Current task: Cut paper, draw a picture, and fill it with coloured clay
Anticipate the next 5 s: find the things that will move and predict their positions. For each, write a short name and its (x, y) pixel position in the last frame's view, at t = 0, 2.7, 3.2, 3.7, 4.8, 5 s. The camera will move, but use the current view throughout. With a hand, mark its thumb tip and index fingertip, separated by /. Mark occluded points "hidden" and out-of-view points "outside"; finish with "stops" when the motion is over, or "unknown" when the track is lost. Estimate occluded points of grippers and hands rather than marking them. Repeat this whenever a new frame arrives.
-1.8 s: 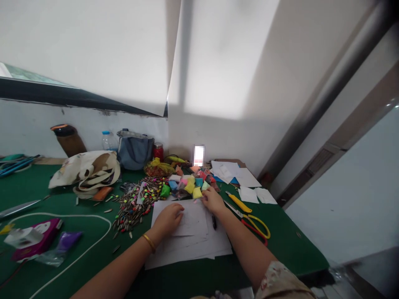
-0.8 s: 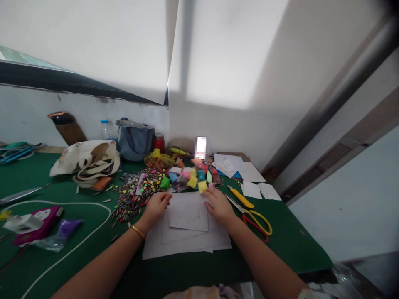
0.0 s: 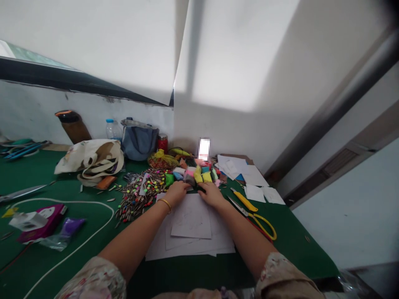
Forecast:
orange-brown clay packet: (105, 183) (120, 161) (180, 169) stops
black pen: (201, 189) (230, 215) stops
left hand: (187, 190)/(191, 188) (128, 165)/(124, 164) (173, 159)/(173, 158) unknown
right hand: (199, 192)/(197, 185) (201, 200)/(197, 200) stops

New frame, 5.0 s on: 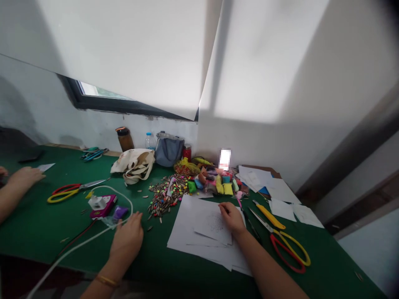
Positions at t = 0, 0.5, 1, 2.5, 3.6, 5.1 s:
small paper with drawing: (211, 223) (211, 223) (211, 223) (215, 218) (211, 212) (211, 212)
pink clay piece: hidden hidden hidden (221, 203) (212, 208) hidden
purple clay packet: (119, 214) (130, 213) hidden (212, 179) stops
left hand: (140, 226)/(145, 215) (131, 217)/(132, 215) (177, 200)/(181, 201) (215, 211)/(216, 205) (211, 208)/(211, 208) (202, 204)/(202, 208)
right hand: (221, 206)/(218, 206) (221, 205)/(219, 206) (220, 206)/(217, 207) (220, 202)/(219, 201) (217, 209)/(212, 206) (216, 177)/(218, 173)

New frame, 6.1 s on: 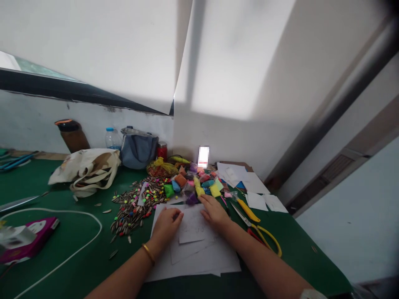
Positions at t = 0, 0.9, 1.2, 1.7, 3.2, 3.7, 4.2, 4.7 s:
left hand: (183, 213)/(182, 218) (187, 219)/(187, 222) (188, 218)/(190, 223) (186, 235)/(189, 219) (187, 236)/(190, 226) stops
right hand: (202, 211)/(198, 199) (188, 223)/(186, 216) (190, 219)/(190, 220) (195, 222)/(191, 223) (197, 225)/(191, 223) stops

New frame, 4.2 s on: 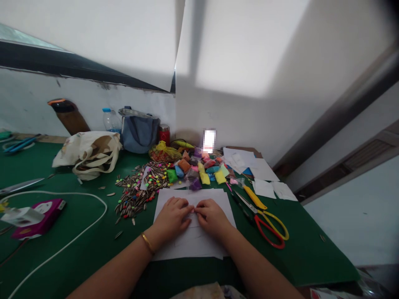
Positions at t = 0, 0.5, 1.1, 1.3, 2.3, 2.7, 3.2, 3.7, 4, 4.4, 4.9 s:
left hand: (189, 220)/(195, 209) (189, 220)/(193, 211) (189, 221)/(193, 210) (189, 221)/(193, 212) (189, 219)/(194, 216) (190, 219)/(196, 215) (190, 219)/(196, 215) (191, 219)/(195, 217) (188, 221)/(194, 211) (188, 222)/(191, 215) (188, 221)/(190, 216)
right hand: (199, 214)/(192, 212) (199, 213)/(191, 209) (200, 212)/(192, 209) (199, 214)/(192, 210) (203, 213)/(193, 206) (203, 213)/(193, 206) (203, 213)/(194, 206) (203, 213)/(193, 206) (204, 215)/(193, 210) (205, 221)/(192, 215) (202, 226)/(189, 219)

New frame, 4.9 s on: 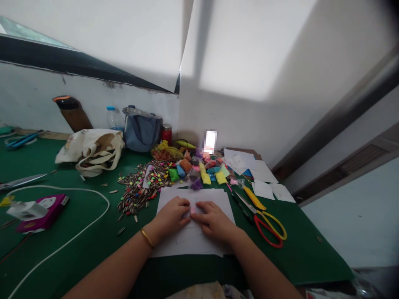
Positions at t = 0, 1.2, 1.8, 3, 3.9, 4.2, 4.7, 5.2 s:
right hand: (203, 224)/(190, 216) (205, 220)/(195, 204) (205, 219)/(195, 204) (205, 220)/(192, 210) (204, 223)/(192, 210) (204, 222)/(193, 208) stops

